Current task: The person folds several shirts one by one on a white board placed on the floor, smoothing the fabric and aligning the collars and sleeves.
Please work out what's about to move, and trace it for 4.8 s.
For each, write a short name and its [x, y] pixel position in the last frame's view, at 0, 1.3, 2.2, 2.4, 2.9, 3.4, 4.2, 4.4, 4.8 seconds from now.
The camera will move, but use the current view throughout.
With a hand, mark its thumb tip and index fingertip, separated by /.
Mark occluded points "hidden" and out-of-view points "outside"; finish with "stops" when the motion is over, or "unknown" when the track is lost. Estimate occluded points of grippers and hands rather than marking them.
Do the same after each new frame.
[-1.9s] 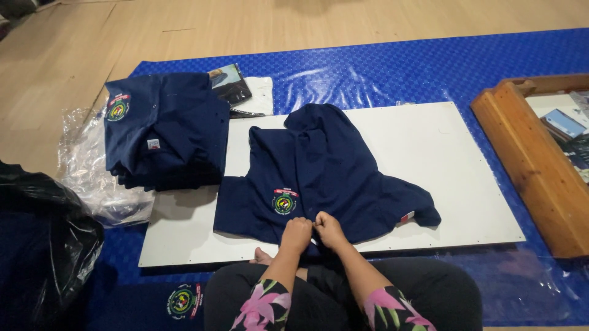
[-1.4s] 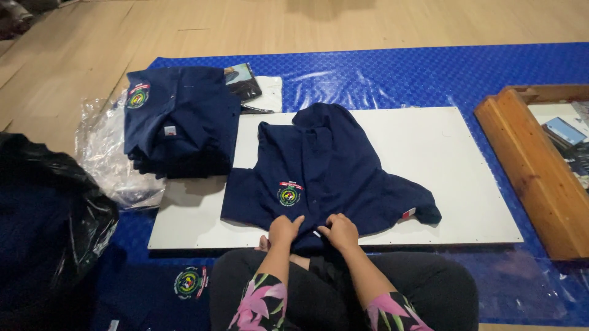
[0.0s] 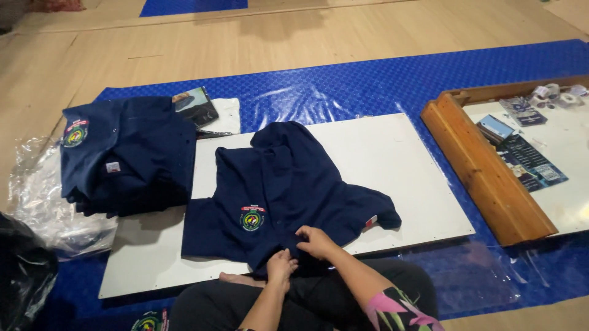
navy shirt with chest emblem and white back lettering: [281, 198] [283, 202] [281, 202] [282, 201] [283, 201] [291, 208] [288, 213] [294, 207] [300, 213]
left hand: [287, 248]/[292, 250] [298, 250]/[292, 250] [306, 253]/[304, 261] [311, 259]/[311, 262] [284, 236]/[284, 234] [258, 243]/[256, 246] [222, 202]/[216, 211] [203, 199]/[203, 204] [197, 211]/[199, 211]
right hand: [298, 245]/[295, 235] [303, 245]/[299, 232] [300, 255]/[295, 244] [311, 257]/[299, 248] [329, 241]/[319, 224] [325, 261]/[332, 263] [352, 181]/[351, 180] [385, 177]/[386, 181] [394, 191]/[397, 188]

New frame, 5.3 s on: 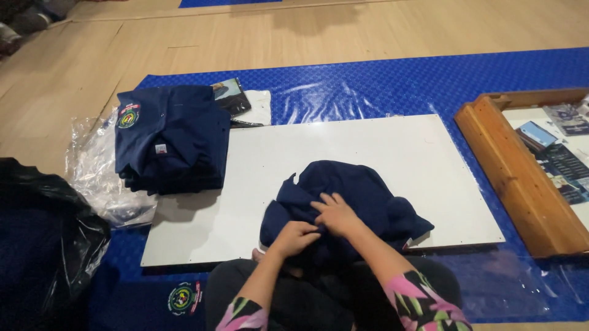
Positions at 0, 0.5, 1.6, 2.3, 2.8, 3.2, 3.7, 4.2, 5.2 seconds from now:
navy shirt with chest emblem and white back lettering: [341, 207] [354, 211] [345, 118] [326, 165] [323, 165] [321, 159] [320, 160] [322, 161] [325, 111]
left hand: [319, 236]/[320, 231] [286, 250]/[286, 241] [271, 119]/[274, 110] [242, 206]/[236, 209] [241, 203]/[239, 206] [233, 203]/[233, 202] [231, 203]/[229, 206] [241, 196]/[236, 211] [210, 101]/[209, 108]
right hand: [326, 222]/[318, 225] [402, 178]/[395, 170] [414, 135]/[414, 125] [426, 197]/[426, 199] [423, 183]/[431, 184] [420, 181]/[425, 183] [427, 190]/[431, 190] [423, 187]/[433, 187] [449, 97]/[454, 87]

